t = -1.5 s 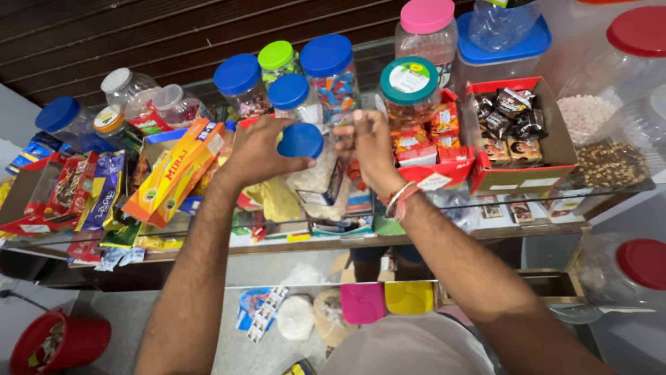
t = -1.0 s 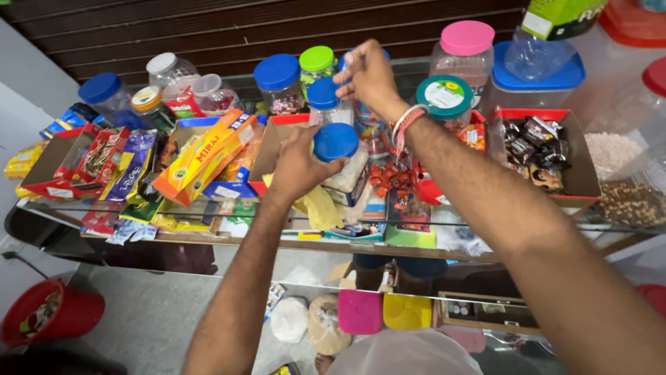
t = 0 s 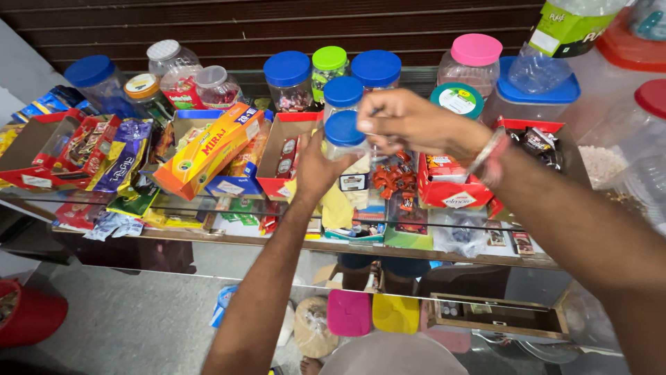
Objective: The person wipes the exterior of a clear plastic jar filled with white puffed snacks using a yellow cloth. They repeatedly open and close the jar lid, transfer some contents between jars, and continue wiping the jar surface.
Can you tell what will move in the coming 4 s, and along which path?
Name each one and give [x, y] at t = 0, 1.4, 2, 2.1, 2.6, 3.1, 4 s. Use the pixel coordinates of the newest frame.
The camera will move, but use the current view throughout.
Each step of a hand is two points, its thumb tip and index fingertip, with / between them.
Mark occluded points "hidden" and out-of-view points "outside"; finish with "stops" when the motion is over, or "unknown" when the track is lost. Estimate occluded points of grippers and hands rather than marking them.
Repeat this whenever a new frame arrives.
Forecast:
yellow cloth: [333, 206] [318, 211] [325, 200] [324, 200] [322, 209] [277, 246] [158, 350]
strip of clear tape: hidden [391, 101] [378, 79] [363, 62] [323, 123] [273, 199] [130, 270]
left hand: [362, 157]/[333, 124] [359, 165]/[324, 123] [363, 141]/[325, 117] [365, 141]/[325, 115] [303, 147]/[297, 135] [264, 188]/[259, 174] [99, 308]/[99, 303]
right hand: [362, 128]/[366, 134] [410, 74]/[427, 67] [395, 28]/[399, 21] [390, 16]/[390, 4] [318, 58]/[314, 56] [264, 178]/[270, 176] [110, 260]/[112, 256]

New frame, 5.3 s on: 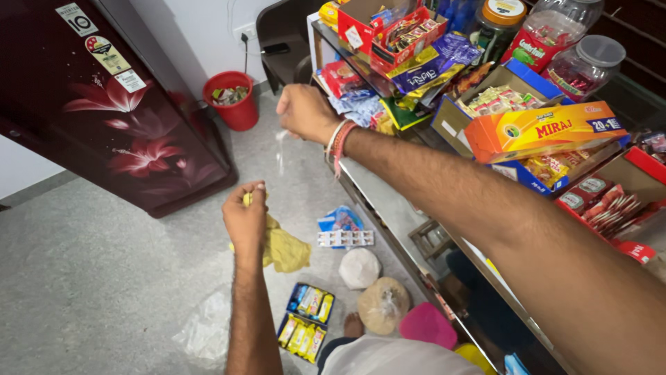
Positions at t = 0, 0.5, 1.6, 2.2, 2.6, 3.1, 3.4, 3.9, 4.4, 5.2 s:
clear plastic jar full of white snacks: outside outside outside outside outside [665, 276] [662, 275] [665, 289] outside [656, 275]
yellow cloth: [281, 248] [307, 202] outside outside outside outside outside outside outside outside
left hand: [259, 186]/[261, 185] [286, 160]/[286, 146] outside outside outside outside outside outside outside outside
right hand: [286, 115]/[285, 114] [321, 141]/[321, 120] outside outside outside outside outside outside outside outside

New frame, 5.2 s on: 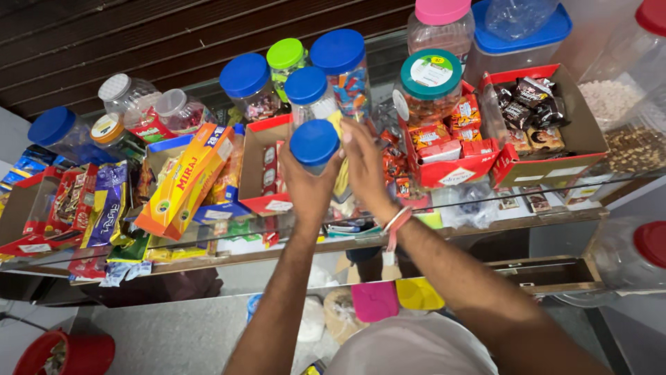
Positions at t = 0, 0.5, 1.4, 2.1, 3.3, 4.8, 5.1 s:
clear plastic jar full of white snacks: [329, 179] [339, 184] [338, 189] [304, 170] [323, 136] [313, 135] [317, 150]
blue round jar lid: [314, 142] [324, 144] [293, 142] [241, 123] [249, 98] [227, 88] [256, 92]
yellow cloth: [340, 156] [350, 142] [331, 128] [343, 150] [377, 149] [379, 164] [372, 169]
left hand: [341, 154]/[296, 133] [341, 167]/[313, 124] [304, 164]/[289, 131] [248, 142]/[244, 111] [274, 108]/[251, 81] [255, 95]/[234, 75] [285, 124]/[250, 64]
right hand: [350, 135]/[343, 124] [344, 109]/[330, 120] [305, 93]/[298, 112] [354, 126]/[334, 123] [384, 148]/[388, 124] [383, 157]/[370, 127] [376, 124]/[348, 130]

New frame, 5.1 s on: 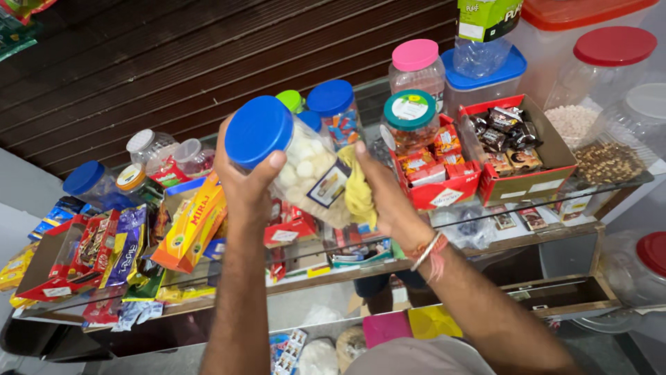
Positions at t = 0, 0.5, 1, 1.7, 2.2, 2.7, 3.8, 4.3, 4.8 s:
clear plastic jar full of white snacks: [307, 174] [312, 161] [303, 175] [322, 175] [306, 176] [300, 169] [312, 167] [314, 190] [334, 202]
blue round jar lid: [258, 132] [273, 139] [258, 145] [267, 122] [268, 144] [246, 135] [245, 127] [269, 155] [314, 174]
yellow cloth: [359, 191] [340, 151] [326, 141] [375, 182] [336, 146] [340, 157] [384, 192] [396, 223] [403, 208]
left hand: [280, 154]/[254, 114] [299, 151]/[274, 125] [269, 160]/[269, 127] [274, 149]/[267, 121] [296, 160]/[272, 124] [270, 158]/[262, 127] [276, 152]/[247, 121] [302, 160]/[263, 152] [341, 178]/[298, 170]
right hand: [358, 152]/[337, 160] [331, 184]/[341, 148] [320, 159]/[315, 126] [380, 160]/[367, 157] [333, 160]/[331, 134] [347, 183]/[345, 160] [388, 180]/[362, 183] [398, 228]/[407, 196] [418, 200]/[415, 175]

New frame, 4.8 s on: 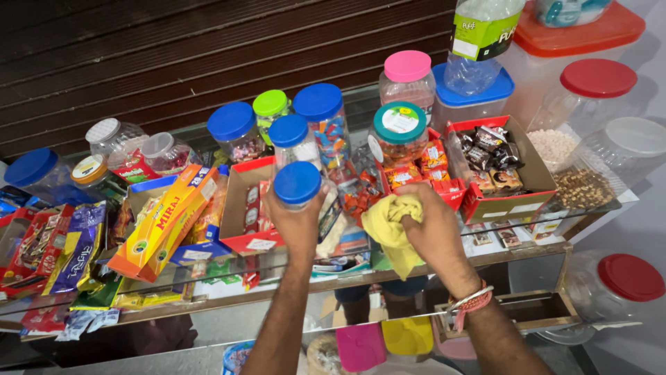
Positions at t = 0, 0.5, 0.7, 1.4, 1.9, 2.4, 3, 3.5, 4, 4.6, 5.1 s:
clear plastic jar full of white snacks: [317, 214] [312, 217] [312, 217] [312, 217] [308, 218] [312, 221] [306, 221] [308, 219] [309, 218] [306, 216] [302, 212]
clear Coconut Peda jar with blue lid, partly filled: [296, 147] [296, 147] [296, 147] [296, 147] [296, 147] [297, 151] [295, 127] [303, 101] [336, 124] [335, 138] [324, 157]
yellow cloth: [393, 229] [395, 241] [358, 247] [431, 161] [442, 201] stops
left hand: [326, 189]/[281, 177] [296, 227]/[265, 213] [349, 255]/[329, 229] [301, 209]/[261, 185] [320, 205]/[280, 185] [319, 209]/[282, 188] [314, 212]/[279, 187] [317, 211]/[267, 177] [305, 215]/[289, 172] [316, 204]/[267, 183] [317, 207]/[263, 189]
right hand: [405, 217]/[403, 191] [394, 210]/[404, 177] [352, 241]/[350, 206] [415, 175]/[435, 142] [283, 215]/[279, 171] [295, 161]/[298, 134] [267, 115]/[279, 78] [265, 111]/[278, 85] [294, 120]/[306, 97] [301, 119]/[323, 89] [292, 143]/[327, 103]

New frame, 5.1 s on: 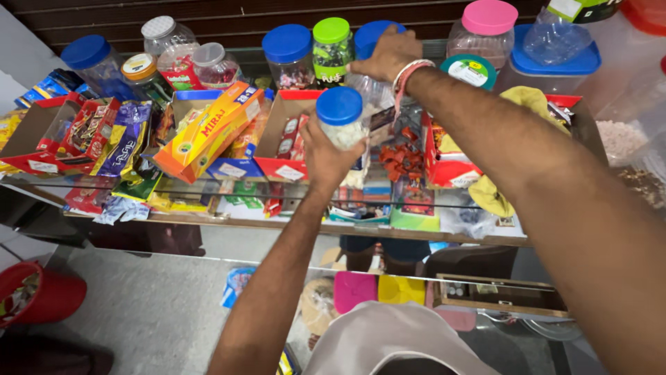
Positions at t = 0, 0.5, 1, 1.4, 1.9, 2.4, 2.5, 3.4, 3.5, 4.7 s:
clear plastic jar full of white snacks: [347, 144] [350, 146] [357, 149] [359, 148] [369, 150] [391, 163] [368, 137] [351, 143] stops
blue round jar lid: [339, 105] [344, 106] [345, 111] [346, 107] [435, 56] [519, 107] [521, 106] [507, 133] [510, 133] hidden
clear Coconut Peda jar with blue lid, partly filled: [375, 96] [377, 109] [378, 94] [378, 94] [378, 94] [378, 94] [378, 94] [378, 94] [378, 94] [453, 28]
left hand: [363, 142]/[314, 110] [365, 145]/[320, 107] [367, 150]/[332, 109] [366, 150]/[334, 107] [381, 175]/[349, 120] [391, 182]/[366, 127] [381, 170]/[351, 118] [341, 82]/[328, 69] [370, 63]/[346, 41] unknown
right hand: [350, 70]/[397, 34] [320, 84]/[353, 58] [352, 132]/[323, 108] [349, 129]/[333, 94] [423, 84]/[441, 30] [508, 121]/[543, 107] [509, 123]/[545, 109] [494, 158]/[512, 140] [493, 156]/[514, 133] [557, 50]/[446, 53]

